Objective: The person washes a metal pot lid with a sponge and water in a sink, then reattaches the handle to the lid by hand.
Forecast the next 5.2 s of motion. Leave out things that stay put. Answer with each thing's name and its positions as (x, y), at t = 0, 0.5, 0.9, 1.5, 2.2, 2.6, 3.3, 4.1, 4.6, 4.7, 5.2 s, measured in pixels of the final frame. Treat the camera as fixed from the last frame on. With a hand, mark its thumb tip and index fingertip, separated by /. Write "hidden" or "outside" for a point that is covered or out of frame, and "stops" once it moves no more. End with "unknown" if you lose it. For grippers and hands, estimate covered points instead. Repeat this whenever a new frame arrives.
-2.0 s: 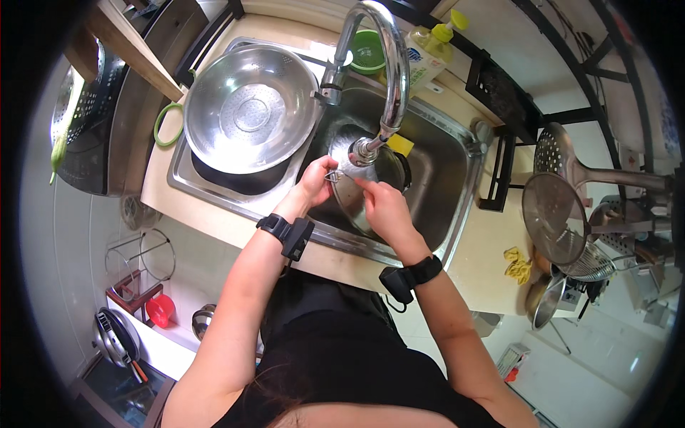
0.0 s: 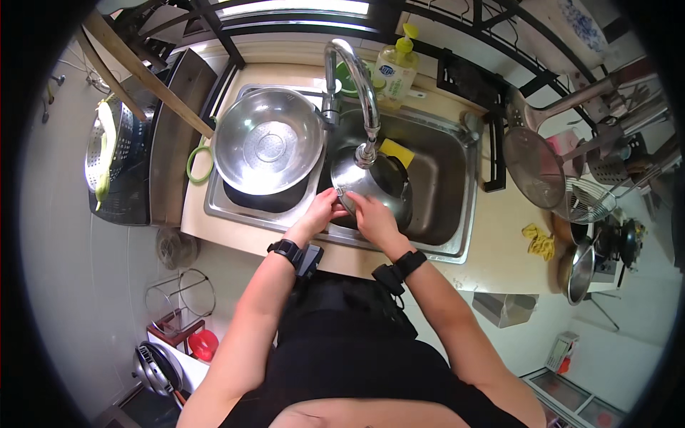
steel pot lid with black handle: (369, 186) (371, 187) (372, 187) (372, 188) (372, 186) (373, 186) (373, 184) (371, 183) (371, 188) (375, 185) (384, 169)
small metal scraper: (347, 202) (350, 205) (350, 206) (349, 202) (350, 203) (350, 207) (350, 203) (351, 205) (383, 201) (408, 211) (304, 111)
left hand: (336, 186)/(346, 185) (343, 193)/(351, 192) (343, 194)/(352, 193) (342, 195)/(350, 193) (343, 195)/(352, 193) (343, 195)/(352, 194) (345, 196)/(354, 194) (344, 194)/(353, 193) (344, 193)/(353, 192) (349, 191)/(356, 185) (346, 176)/(357, 168)
right hand: (358, 204)/(351, 191) (363, 213)/(358, 200) (361, 210)/(355, 199) (360, 203)/(355, 194) (364, 200)/(358, 195) (363, 205)/(357, 201) (362, 200)/(355, 192) (364, 207)/(358, 200) (391, 212)/(387, 202) (411, 218)/(412, 202) (315, 112)/(311, 109)

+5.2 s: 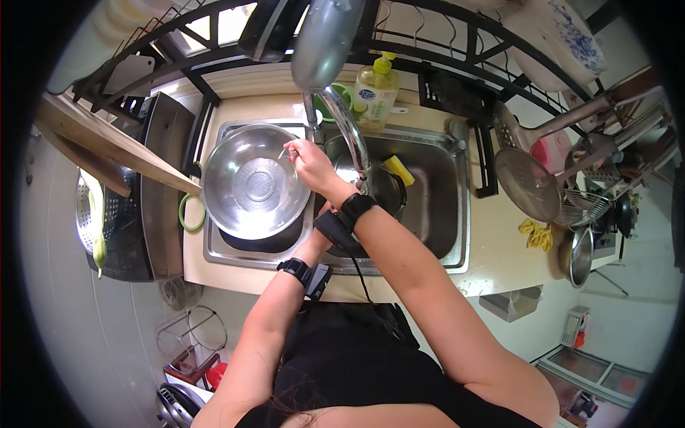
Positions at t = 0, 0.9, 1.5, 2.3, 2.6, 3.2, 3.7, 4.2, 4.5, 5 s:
steel pot lid with black handle: (372, 193) (365, 213) (363, 214) (360, 208) (367, 206) (379, 198) (361, 199) (360, 207) (359, 212) (352, 250)
small metal scraper: (284, 153) (357, 194) (357, 197) (360, 211) (416, 226) (421, 218) stops
chrome faucet lever: (303, 148) (309, 159) (309, 159) (309, 159) (309, 159) (313, 160) (304, 152) stops
left hand: (336, 206)/(346, 196) (334, 207)/(330, 186) (336, 191)/(342, 191) (333, 203)/(338, 205) (340, 188)/(350, 193) (342, 206)/(347, 206) (335, 218)/(335, 214) (336, 215)/(336, 214) (322, 190)/(332, 196) (305, 233)/(315, 233)
right hand: (294, 148)/(290, 145) (344, 197)/(353, 180) (346, 200)/(356, 179) (370, 218)/(364, 205) (422, 231)/(420, 221) (297, 184)/(293, 175) (329, 243)/(322, 235) (416, 173)/(416, 165) (419, 230)/(418, 224) (383, 215)/(375, 210)

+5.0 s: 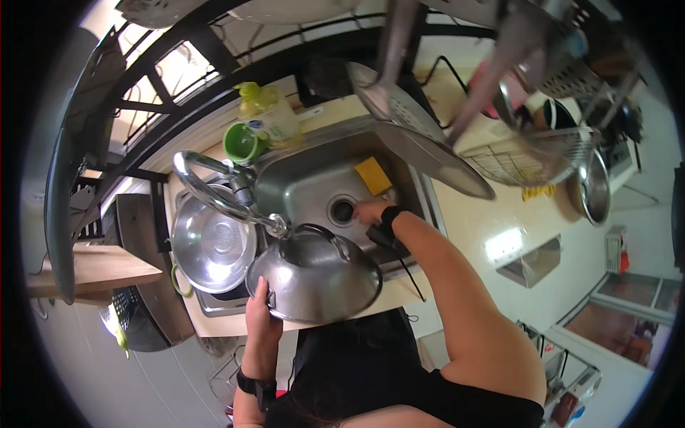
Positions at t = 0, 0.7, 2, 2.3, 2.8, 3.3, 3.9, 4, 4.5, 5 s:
steel pot lid with black handle: (314, 276) (319, 247) (327, 224) (324, 221) (321, 230) (320, 225) (327, 230) (326, 234) (332, 226) (339, 211)
steel wool scrubber: hidden (359, 190) (311, 256) (302, 255) (341, 237) (313, 264) (325, 263) (334, 255) (361, 241) (349, 224)
left hand: (261, 275)/(273, 271) (292, 250)/(293, 241) (314, 256)/(313, 241) (318, 262)/(316, 243) (313, 259)/(315, 244) (302, 240)/(319, 241) (301, 243)/(318, 243) (297, 240)/(315, 240) (315, 239)/(325, 237) (303, 211)/(319, 213)
right hand: (362, 218)/(353, 214) (365, 195)/(364, 191) (318, 254)/(305, 249) (307, 253)/(297, 249) (353, 243)/(341, 239) (321, 259)/(310, 257) (337, 259)/(327, 263) (345, 256)/(335, 257) (368, 244)/(356, 244) (347, 226)/(344, 215)

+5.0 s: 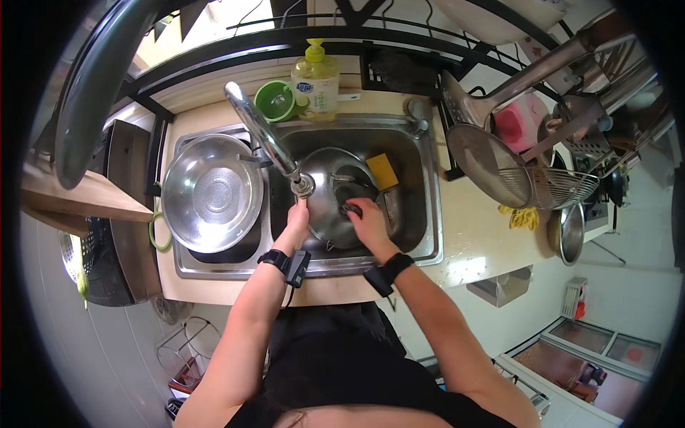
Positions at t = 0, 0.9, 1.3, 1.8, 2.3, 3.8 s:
steel pot lid with black handle: (337, 197) (363, 199) (361, 216) (312, 243) (285, 252) (291, 253)
small metal scraper: (392, 207) (392, 207) (392, 207) (392, 207) (392, 207) (387, 227)
steel wool scrubber: (351, 210) (424, 204) (426, 194) (389, 216) (361, 230) hidden
left hand: (302, 188)/(316, 194) (308, 190)/(322, 194) (296, 205)/(324, 209) (255, 248)/(274, 244) (230, 261)/(250, 256) (232, 256)/(250, 253)
right hand: (348, 211)/(348, 201) (432, 193)/(432, 194) (424, 187)/(423, 184) (390, 211)/(389, 205) (368, 231)/(369, 223) (385, 234)/(382, 228)

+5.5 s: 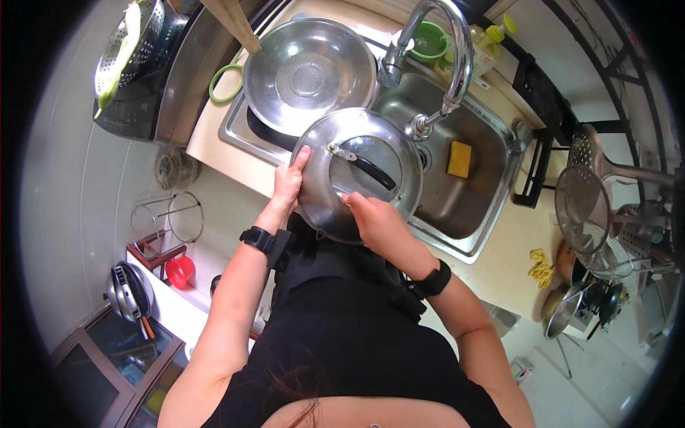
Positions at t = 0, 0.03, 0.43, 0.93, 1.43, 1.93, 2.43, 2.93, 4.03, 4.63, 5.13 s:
small metal scraper: (341, 197) (341, 194) (339, 194) (337, 186) (337, 184) (386, 200) (405, 166) (419, 189) (392, 198) (377, 199) (423, 184)
left hand: (306, 145)/(314, 152) (306, 145)/(314, 152) (306, 146)/(313, 153) (307, 147)/(314, 153) (305, 147)/(313, 155) (302, 146)/(312, 155) (303, 147)/(311, 155) (300, 149)/(309, 156) (303, 154)/(311, 161) stops
right hand: (354, 206)/(349, 198) (353, 204)/(349, 196) (352, 204)/(346, 195) (349, 199)/(345, 191) (346, 195)/(342, 185) (393, 211)/(388, 195) (413, 176)/(407, 164) (424, 198)/(420, 185) (410, 198)/(400, 194) (399, 199)/(391, 197) (401, 190)/(409, 168)

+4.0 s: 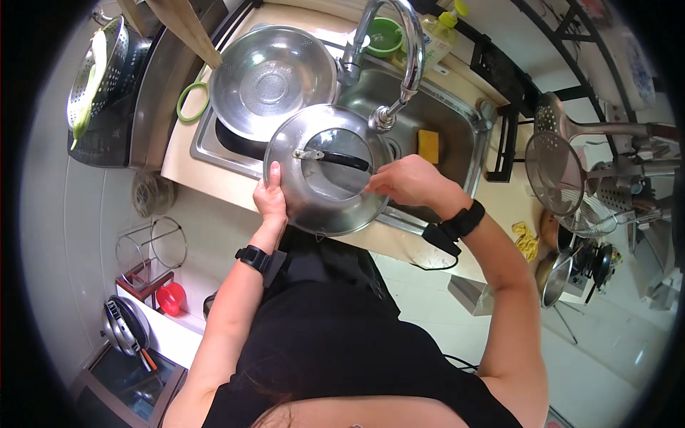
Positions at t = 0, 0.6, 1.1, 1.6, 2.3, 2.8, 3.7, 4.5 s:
steel pot lid with black handle: (329, 170) (329, 169) (327, 167) (345, 170) (347, 180) stops
small metal scraper: (365, 190) (350, 194) (393, 173) (375, 162) (384, 197) (383, 216) (386, 201) (382, 204)
left hand: (274, 160)/(282, 166) (273, 160)/(281, 167) (272, 161)/(281, 171) (332, 180)/(327, 160) (351, 182)/(333, 183) (357, 192)/(336, 193) (360, 195)/(342, 190) (360, 192)/(342, 187)
right hand: (383, 188)/(373, 186) (372, 190)/(364, 190) (373, 181)/(379, 159) (369, 169)/(371, 159) (391, 208)/(387, 194) (382, 219)/(384, 207) (384, 200)/(388, 190) (380, 200)/(381, 190)

